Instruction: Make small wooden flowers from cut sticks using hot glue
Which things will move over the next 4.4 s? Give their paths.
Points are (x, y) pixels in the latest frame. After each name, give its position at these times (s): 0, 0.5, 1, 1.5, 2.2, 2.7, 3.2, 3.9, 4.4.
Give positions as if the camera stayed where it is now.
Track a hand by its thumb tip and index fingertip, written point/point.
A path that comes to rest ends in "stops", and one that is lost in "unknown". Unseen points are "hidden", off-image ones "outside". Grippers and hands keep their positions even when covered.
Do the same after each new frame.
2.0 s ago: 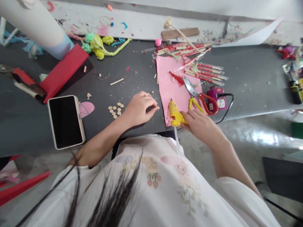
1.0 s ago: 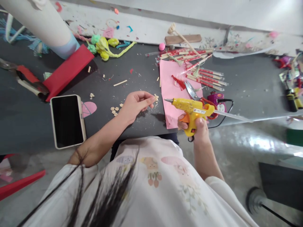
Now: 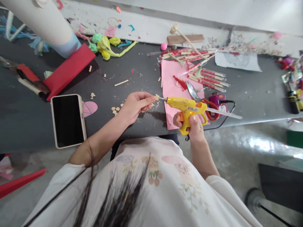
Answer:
yellow hot glue gun: (187, 108) (188, 108) (188, 108) (187, 109) (176, 104) (171, 103) stops
small wooden flower: (157, 97) (157, 97) (157, 97) (153, 93) (148, 87) (147, 87) (148, 88) (150, 89) (151, 91)
short cut stick piece: hidden hidden hidden hidden (157, 95) (155, 95) (161, 89) (163, 96) (158, 98)
left hand: (159, 99)/(154, 102) (159, 99)/(155, 102) (159, 99)/(154, 101) (155, 94)/(150, 96) (149, 88)/(146, 92) (149, 87)/(145, 92) (149, 88)/(146, 92) (151, 89)/(148, 93) (154, 92)/(149, 94)
right hand: (191, 115)/(178, 121) (192, 115)/(178, 120) (192, 115)/(178, 120) (182, 116)/(183, 107) (175, 107)/(173, 101) (158, 94)/(158, 95) (160, 92)/(162, 93) (161, 100)/(167, 93) (162, 99)/(158, 95)

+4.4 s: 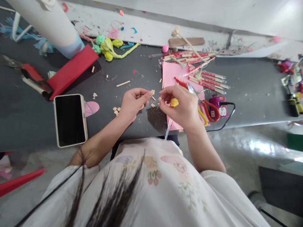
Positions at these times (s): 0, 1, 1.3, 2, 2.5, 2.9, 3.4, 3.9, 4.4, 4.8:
small wooden flower: (153, 92) (155, 94) (156, 94) (156, 95) (156, 97) (156, 97) (158, 100) (160, 102) (158, 101) (159, 99)
left hand: (155, 93)/(150, 95) (158, 94)/(153, 98) (158, 95)/(153, 98) (159, 96)/(154, 99) (160, 97)/(154, 99) (160, 98)/(153, 100) (162, 102)/(156, 102) (161, 103)/(156, 103) (162, 100)/(155, 104) (160, 99)/(155, 102)
right hand: (163, 99)/(159, 96) (157, 94)/(157, 95) (158, 95)/(158, 95) (160, 96)/(159, 96) (160, 97)/(159, 98) (160, 97)/(159, 99) (158, 103)/(156, 97) (160, 104)/(157, 100) (158, 103)/(156, 99) (158, 101)/(156, 97)

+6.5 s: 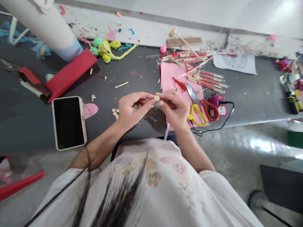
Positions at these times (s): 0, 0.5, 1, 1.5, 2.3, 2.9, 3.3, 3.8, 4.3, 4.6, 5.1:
small wooden flower: (157, 98) (157, 98) (157, 100) (156, 100) (158, 101) (157, 102) (158, 101) (157, 102) (164, 101) (173, 97) (160, 99)
left hand: (156, 100)/(155, 98) (155, 102)/(155, 99) (157, 104)/(154, 102) (155, 103)/(154, 104) (156, 104)/(156, 103) (155, 106)/(154, 105) (156, 104)/(157, 102) (156, 102)/(154, 101) (143, 86)/(141, 95) (138, 82)/(133, 97) (158, 100)/(157, 104)
right hand: (158, 102)/(156, 96) (158, 102)/(156, 97) (158, 103)/(155, 98) (157, 104)/(155, 99) (158, 104)/(155, 99) (157, 105)/(155, 100) (158, 105)/(157, 100) (157, 105)/(156, 101) (163, 104)/(163, 100) (173, 99)/(170, 96) (159, 103)/(159, 99)

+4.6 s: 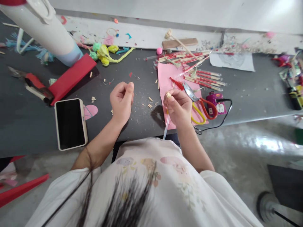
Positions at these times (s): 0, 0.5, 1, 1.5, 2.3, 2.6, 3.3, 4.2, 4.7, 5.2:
small wooden flower: (169, 95) (156, 98) (155, 100) (159, 99) (157, 100) (157, 100) (156, 103) (160, 98) (157, 100) (155, 104)
left hand: (134, 82)/(130, 97) (154, 99)/(154, 103) (159, 104)/(153, 105) (140, 86)/(138, 89) (154, 100)/(152, 89) (157, 104)/(152, 102) (157, 108)/(153, 107) (153, 104)/(152, 105) (156, 103)/(155, 101) (155, 103)/(156, 106)
right hand: (168, 97)/(165, 95) (156, 102)/(155, 98) (155, 103)/(155, 99) (159, 102)/(158, 99) (158, 103)/(157, 99) (157, 104)/(156, 100) (156, 107)/(155, 102) (160, 101)/(158, 98) (159, 103)/(157, 100) (156, 108)/(155, 102)

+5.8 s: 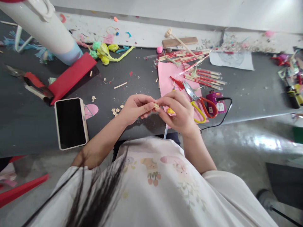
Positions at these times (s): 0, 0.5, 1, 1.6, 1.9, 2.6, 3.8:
small wooden flower: (156, 107) (155, 103) (155, 101) (157, 99) (157, 99) (157, 104) (156, 101)
left hand: (156, 105)/(156, 107) (156, 103)/(155, 104) (155, 101)/(155, 106) (156, 102)/(153, 102) (157, 105)/(154, 99) (158, 108)/(158, 102) (159, 105)/(155, 104)
right hand: (158, 109)/(154, 104) (159, 106)/(155, 100) (157, 104)/(156, 102) (158, 101)/(156, 101) (158, 101)/(157, 101) (159, 105)/(159, 106) (159, 103)/(156, 100)

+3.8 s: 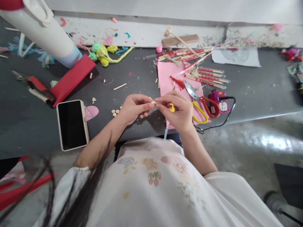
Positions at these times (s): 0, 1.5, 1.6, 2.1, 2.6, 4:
left hand: (157, 106)/(153, 106) (156, 105)/(155, 102) (156, 104)/(155, 102) (155, 104)/(154, 107) (155, 104)/(155, 105) (156, 100)/(154, 102)
right hand: (158, 104)/(155, 101) (156, 102)/(154, 100) (156, 103)/(154, 100) (155, 103)/(153, 100) (157, 101)/(155, 100) (169, 107)/(167, 108)

